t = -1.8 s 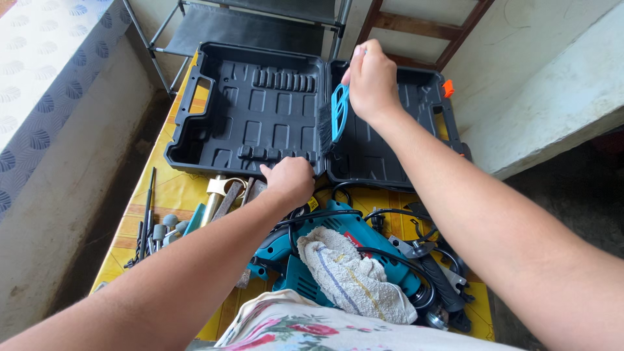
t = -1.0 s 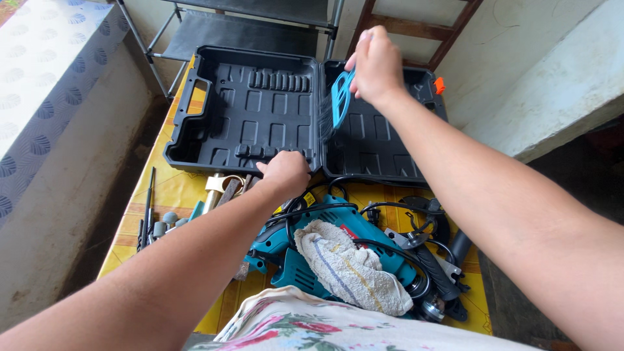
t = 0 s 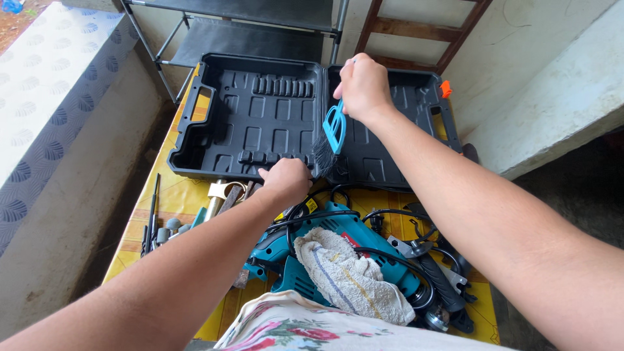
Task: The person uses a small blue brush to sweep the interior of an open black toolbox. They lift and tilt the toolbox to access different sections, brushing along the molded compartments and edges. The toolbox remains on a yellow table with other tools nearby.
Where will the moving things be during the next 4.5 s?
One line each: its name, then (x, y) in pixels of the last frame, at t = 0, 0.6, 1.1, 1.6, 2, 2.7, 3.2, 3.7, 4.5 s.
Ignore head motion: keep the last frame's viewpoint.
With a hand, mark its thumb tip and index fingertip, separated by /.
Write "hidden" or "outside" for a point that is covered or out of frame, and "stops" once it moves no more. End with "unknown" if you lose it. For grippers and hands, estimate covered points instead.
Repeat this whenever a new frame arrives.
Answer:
small blue brush: (334, 130) (334, 90) (341, 52) (422, 148) (434, 136) (442, 124) (428, 144) (433, 156) (366, 150)
right hand: (345, 60)/(343, 73) (359, 31)/(353, 44) (361, 8)/(359, 14) (420, 104)/(424, 113) (439, 103)/(439, 114) (436, 117)/(440, 125) (428, 128)/(430, 140) (439, 103)/(437, 111) (381, 108)/(375, 115)

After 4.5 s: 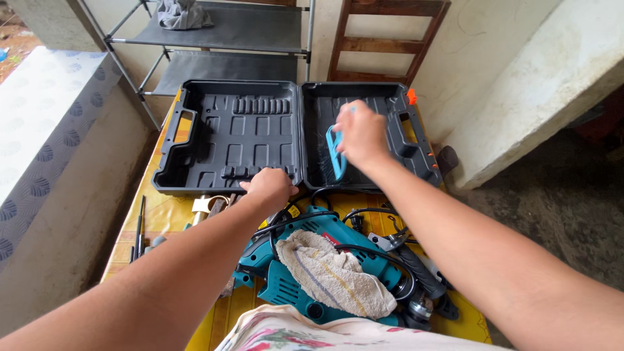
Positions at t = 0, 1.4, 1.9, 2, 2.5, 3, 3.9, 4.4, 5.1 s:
small blue brush: (335, 151) (358, 161) (332, 159) (326, 142) (349, 139) (327, 149) (344, 137) (332, 149) (342, 136)
right hand: (344, 111)/(341, 119) (358, 139)/(358, 141) (344, 116)/(340, 128) (351, 104)/(343, 117) (361, 91)/(355, 107) (347, 103)/(341, 113) (375, 111)/(366, 116) (353, 114)/(347, 122) (357, 100)/(352, 109)

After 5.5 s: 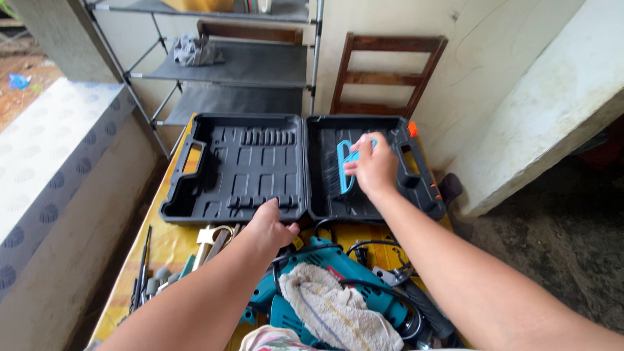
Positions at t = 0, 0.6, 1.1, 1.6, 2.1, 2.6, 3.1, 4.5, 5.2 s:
black plastic toolbox: (305, 166) (289, 150) (253, 107) (252, 134) (264, 128) (268, 125) (266, 126) (257, 92) (239, 75)
small blue brush: (344, 165) (355, 147) (364, 143) (299, 117) (316, 98) (348, 124) (325, 112) (353, 138) (351, 116)
left hand: (272, 201)/(280, 209) (260, 183)/(266, 179) (208, 139)/(211, 138) (206, 168)/(208, 164) (216, 166)/(217, 165) (219, 162)/(222, 163) (218, 165)/(221, 164) (201, 121)/(199, 117) (166, 78)/(166, 76)
right hand: (364, 136)/(357, 144) (389, 118)/(382, 120) (396, 109)/(389, 113) (340, 88)/(336, 88) (346, 61)/(341, 67) (389, 98)/(378, 101) (373, 93)/(371, 93) (389, 111)/(383, 114) (396, 88)/(389, 93)

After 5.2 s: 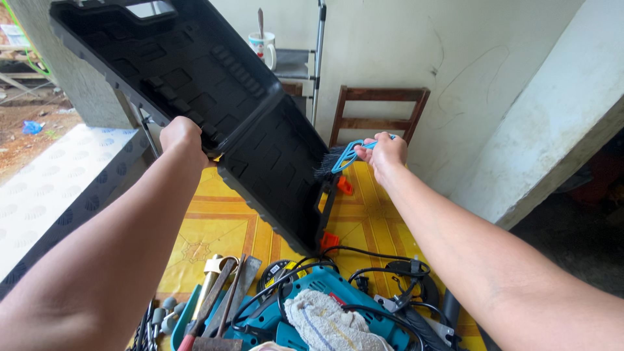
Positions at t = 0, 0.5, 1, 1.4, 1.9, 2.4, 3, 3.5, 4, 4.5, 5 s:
black plastic toolbox: (252, 125) (252, 114) (245, 120) (240, 105) (270, 114) (298, 117) (301, 117) (305, 121) (308, 121) (303, 123) (312, 122)
small blue brush: (345, 157) (346, 154) (352, 172) (354, 175) (349, 169) (344, 176) (362, 205) (349, 183) (330, 200) stops
left hand: (194, 127)/(193, 126) (181, 100)/(180, 104) (175, 115)/(171, 121) (142, 95)/(144, 103) (181, 105)/(161, 95) (218, 96)/(202, 78) (216, 97)/(200, 78) (219, 102)/(217, 82) (227, 106)/(222, 83) (220, 103)/(218, 83) (228, 105)/(204, 79)
right hand: (382, 134)/(376, 137) (387, 126)/(380, 132) (395, 152)/(393, 150) (391, 160)/(381, 162) (380, 154)/(371, 154) (378, 173)/(371, 170) (400, 189)/(391, 194) (394, 170)/(383, 179) (358, 172)/(353, 181) (364, 179)/(355, 189) (348, 179)/(343, 184)

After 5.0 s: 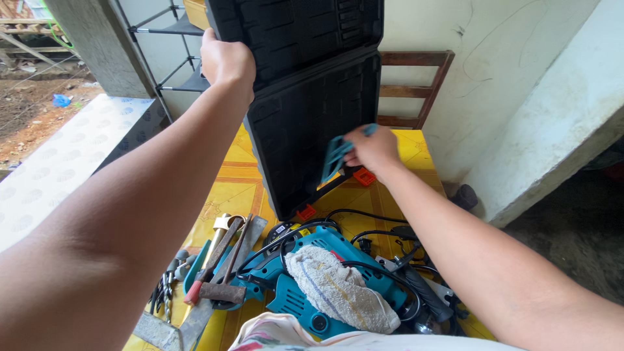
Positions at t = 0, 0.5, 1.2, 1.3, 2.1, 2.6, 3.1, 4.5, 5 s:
small blue brush: (334, 158) (306, 178) (303, 190) (293, 200) (302, 194) (306, 168) (312, 142) (293, 127) (318, 118)
left hand: (231, 54)/(208, 28) (227, 52)/(206, 25) (228, 54)/(211, 25) (229, 53)/(223, 30) (228, 56)/(206, 26) (226, 55)/(202, 26) (226, 56)/(203, 29) (225, 52)/(221, 32) (224, 52)/(205, 26)
right hand: (351, 133)/(346, 139) (318, 146)/(316, 157) (316, 156)/(315, 163) (307, 167)/(306, 177) (315, 159)/(313, 171) (322, 140)/(320, 148) (326, 138)/(323, 139) (309, 134)/(307, 129) (330, 118)/(327, 115)

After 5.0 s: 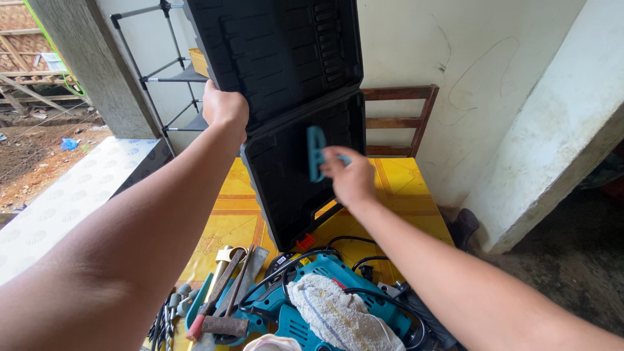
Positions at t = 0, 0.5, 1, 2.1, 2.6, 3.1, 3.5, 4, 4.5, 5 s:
small blue brush: (316, 154) (335, 145) (358, 124) (360, 129) (357, 147) (356, 172) (346, 181) (333, 171) (324, 196) (314, 203)
left hand: (229, 101)/(213, 80) (233, 101)/(218, 83) (229, 98)/(228, 84) (237, 106)/(230, 90) (233, 104)/(211, 86) stops
right hand: (326, 153)/(324, 151) (349, 142)/(346, 144) (365, 118)/(364, 120) (368, 124)/(366, 124) (365, 149)/(367, 147) (365, 169)/(364, 167) (354, 185)/(352, 180) (349, 181)/(343, 176) (333, 194)/(330, 191) (316, 192)/(314, 191)

